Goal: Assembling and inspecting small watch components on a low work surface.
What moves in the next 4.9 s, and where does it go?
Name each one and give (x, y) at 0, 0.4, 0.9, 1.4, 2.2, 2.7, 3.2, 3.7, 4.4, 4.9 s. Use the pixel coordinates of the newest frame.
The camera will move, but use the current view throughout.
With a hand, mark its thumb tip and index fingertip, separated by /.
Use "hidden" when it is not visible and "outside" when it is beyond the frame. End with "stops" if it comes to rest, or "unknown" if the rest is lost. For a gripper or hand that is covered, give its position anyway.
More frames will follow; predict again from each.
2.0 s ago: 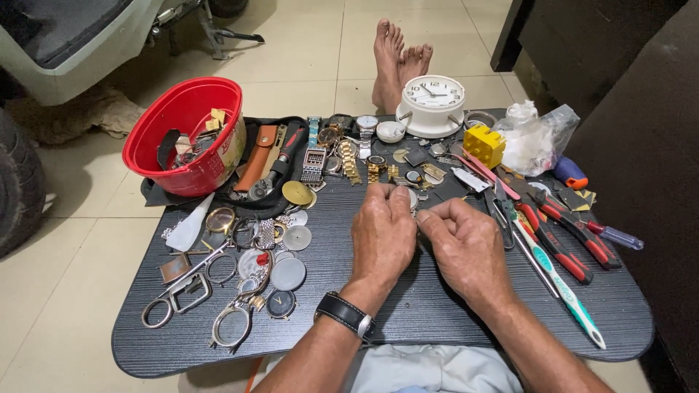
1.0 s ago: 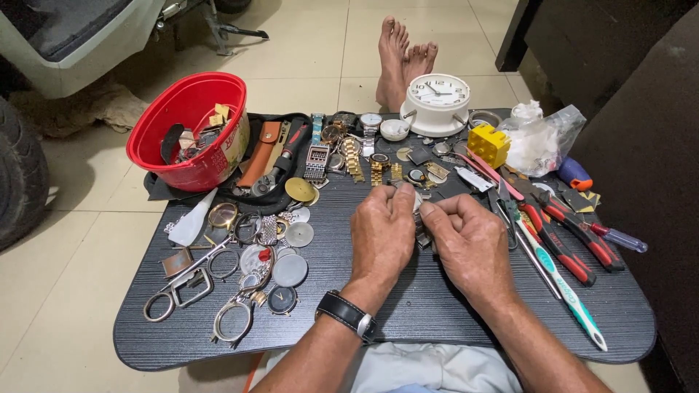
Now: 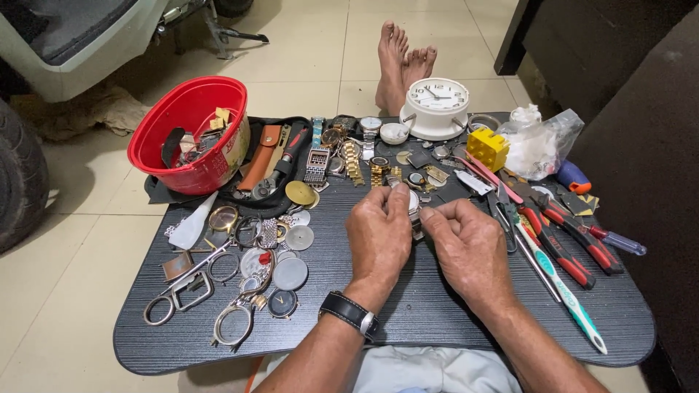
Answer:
left hand: (398, 187)/(406, 199) (398, 190)/(406, 200) (399, 190)/(411, 203) (400, 192)/(411, 205) (405, 192)/(401, 190) (403, 192)/(404, 191) (402, 194)/(403, 192) (396, 192)/(403, 193) (408, 198)/(414, 203) (404, 192)/(406, 195)

